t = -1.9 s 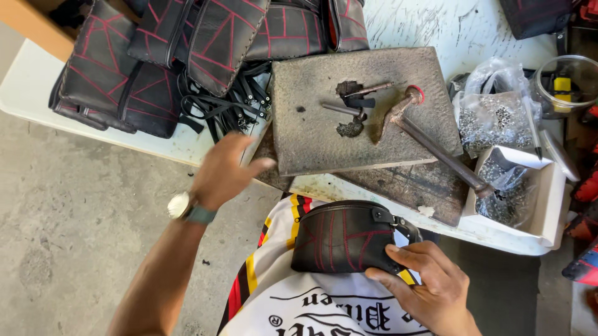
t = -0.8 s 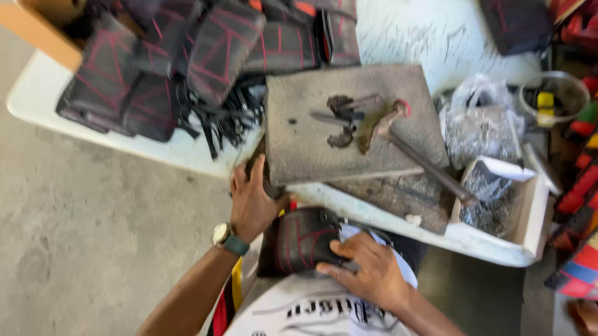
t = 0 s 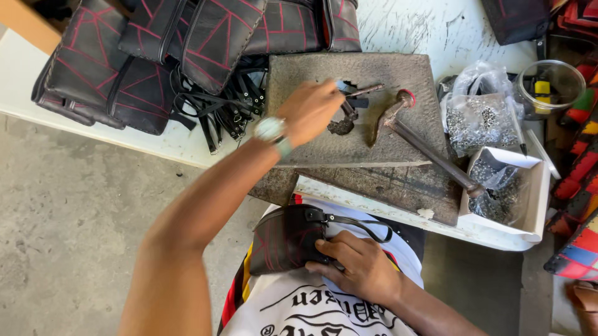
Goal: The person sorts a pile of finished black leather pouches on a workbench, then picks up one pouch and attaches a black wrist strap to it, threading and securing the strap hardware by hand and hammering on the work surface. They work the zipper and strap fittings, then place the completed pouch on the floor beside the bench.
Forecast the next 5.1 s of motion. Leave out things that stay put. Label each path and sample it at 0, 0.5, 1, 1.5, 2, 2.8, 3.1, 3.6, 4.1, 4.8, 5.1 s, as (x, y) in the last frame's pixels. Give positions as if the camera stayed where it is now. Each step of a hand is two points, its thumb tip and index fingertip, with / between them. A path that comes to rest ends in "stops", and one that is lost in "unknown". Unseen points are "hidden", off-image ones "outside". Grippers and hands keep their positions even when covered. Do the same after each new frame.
black leather pouch with wrist strap: (290, 240) (284, 236) (276, 218) (284, 214) (284, 214) (285, 211) (288, 213) (289, 213) (289, 216) (282, 217) (281, 220)
metal rivet punch: (348, 108) (295, 142) (248, 172) (257, 192) (269, 192) (280, 194) (282, 196) (281, 194) (279, 198) (268, 189) (264, 191)
metal hammer: (420, 145) (420, 145) (420, 145) (420, 145) (420, 145) (407, 128) (463, 89) (522, 168) (387, 113) (373, 137) (373, 137)
left hand: (333, 108)/(333, 100) (343, 93)/(352, 86) (268, 181)/(269, 172) (279, 203)/(277, 195) (282, 201)/(281, 194) (285, 195)/(284, 180) (288, 198)/(286, 180) (291, 195)/(289, 177) (290, 199)/(288, 182) (286, 203)/(287, 189) (289, 206)/(291, 191)
right hand: (313, 270)/(321, 245) (312, 263)/(303, 246) (296, 244)/(296, 227) (288, 236)/(294, 223) (288, 230)/(297, 221) (416, 157)/(428, 128) (435, 128)/(446, 119) (480, 160)/(487, 143) (393, 138)/(405, 118) (346, 175)/(344, 171) (281, 184)/(274, 172)

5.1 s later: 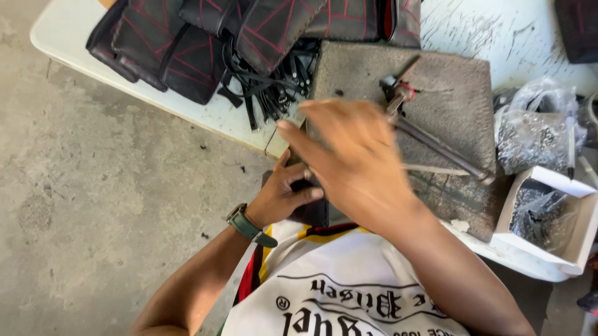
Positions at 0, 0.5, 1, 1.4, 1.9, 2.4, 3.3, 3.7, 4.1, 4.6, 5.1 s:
black leather pouch with wrist strap: (310, 207) (301, 204) (301, 198) (312, 199) (304, 204) (313, 185) (313, 190) (302, 192) (232, 212) stops
metal rivet punch: (307, 175) (301, 176) (242, 170) (302, 179) (310, 176) (319, 171) (300, 161) (295, 160) (342, 96) (367, 98) (352, 92)
metal hammer: (425, 139) (425, 139) (425, 139) (425, 139) (425, 139) (436, 105) (436, 125) (432, 139) stops
left hand: (320, 194)/(324, 180) (301, 180)/(304, 176) (257, 183)/(258, 171) (310, 189)/(310, 179) (311, 188)/(314, 178) (315, 184)/(318, 170) (308, 169)/(306, 162) (305, 169)/(302, 163) (337, 113)/(324, 108) (353, 110)/(345, 105) (251, 130)/(248, 124)
right hand: (327, 170)/(323, 157) (316, 229)/(325, 206) (305, 231)/(296, 211) (306, 232)/(297, 213) (336, 208)/(341, 188) (441, 134)/(452, 124) (451, 147)/(458, 125) (334, 214)/(318, 197) (318, 237)/(315, 228) (348, 154)/(346, 130) (262, 143)/(241, 125)

